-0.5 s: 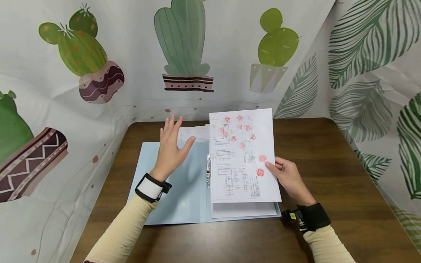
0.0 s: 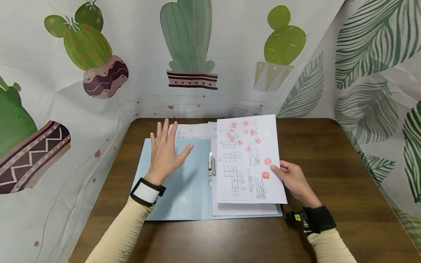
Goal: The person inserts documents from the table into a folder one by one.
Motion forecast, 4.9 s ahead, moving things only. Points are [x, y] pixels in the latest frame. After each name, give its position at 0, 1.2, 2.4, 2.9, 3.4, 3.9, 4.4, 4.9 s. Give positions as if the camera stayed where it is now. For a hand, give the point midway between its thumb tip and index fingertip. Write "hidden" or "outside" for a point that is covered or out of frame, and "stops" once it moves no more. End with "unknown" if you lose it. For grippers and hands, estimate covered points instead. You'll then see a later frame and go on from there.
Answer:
technical drawing sheet with red stamps: [249, 160] [245, 169] [241, 174] [240, 174] stops
right hand: [267, 166] [265, 172] [259, 174] [259, 175] [258, 176] [259, 174] [263, 172] [263, 159]

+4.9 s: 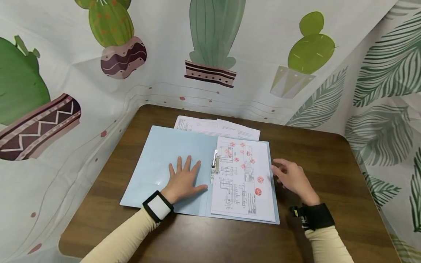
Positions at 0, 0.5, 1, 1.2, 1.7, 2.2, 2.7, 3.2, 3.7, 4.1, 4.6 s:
right hand: [269, 164] [265, 137] [253, 124] [247, 123] [233, 127] [228, 129] [226, 130] [226, 127] stops

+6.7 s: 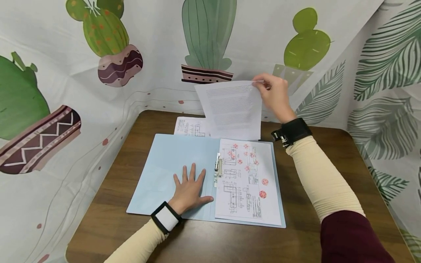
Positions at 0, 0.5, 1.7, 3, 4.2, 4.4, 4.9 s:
printed text sheet: [232, 112] [252, 96] [270, 145] [251, 178] [247, 179] stops
right hand: [250, 82] [286, 69] [297, 113] [268, 141] [261, 145] stops

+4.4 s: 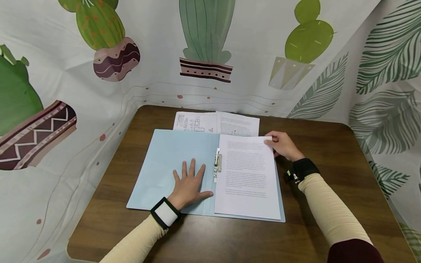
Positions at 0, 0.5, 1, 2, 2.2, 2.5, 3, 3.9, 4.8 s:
right hand: [261, 140] [262, 140] [263, 140] [261, 142] [261, 143] [262, 142] [265, 143] [272, 147] [271, 152]

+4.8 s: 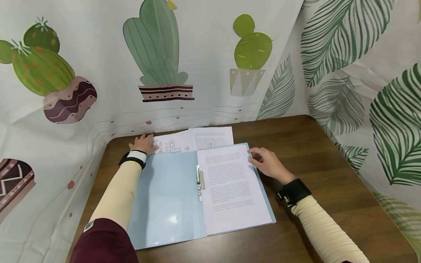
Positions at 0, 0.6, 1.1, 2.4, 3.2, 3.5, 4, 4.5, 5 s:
technical drawing sheet with faint red mark: [172, 143] [172, 143] [171, 143] [173, 138] [168, 133] [164, 129] [165, 122] [178, 125] [195, 149]
left hand: [152, 140] [152, 141] [148, 137] [148, 128] [145, 109] [137, 101] [129, 92] [135, 95] [156, 115]

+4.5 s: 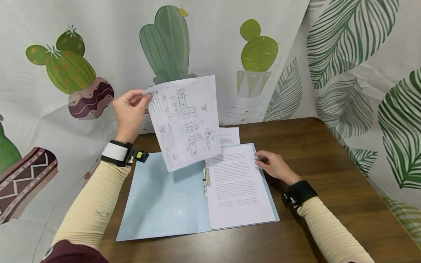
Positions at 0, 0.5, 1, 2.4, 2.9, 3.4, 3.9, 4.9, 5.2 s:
technical drawing sheet with faint red mark: [186, 122] [202, 145] [217, 160] [230, 176] [236, 173] [240, 173] [240, 174] [237, 178] [236, 179]
left hand: [148, 94] [166, 113] [182, 129] [193, 145] [189, 146] [194, 167] [194, 178] unknown
right hand: [252, 158] [251, 150] [246, 146] [243, 163] [249, 162] [253, 164] [253, 166] [250, 168] [249, 168]

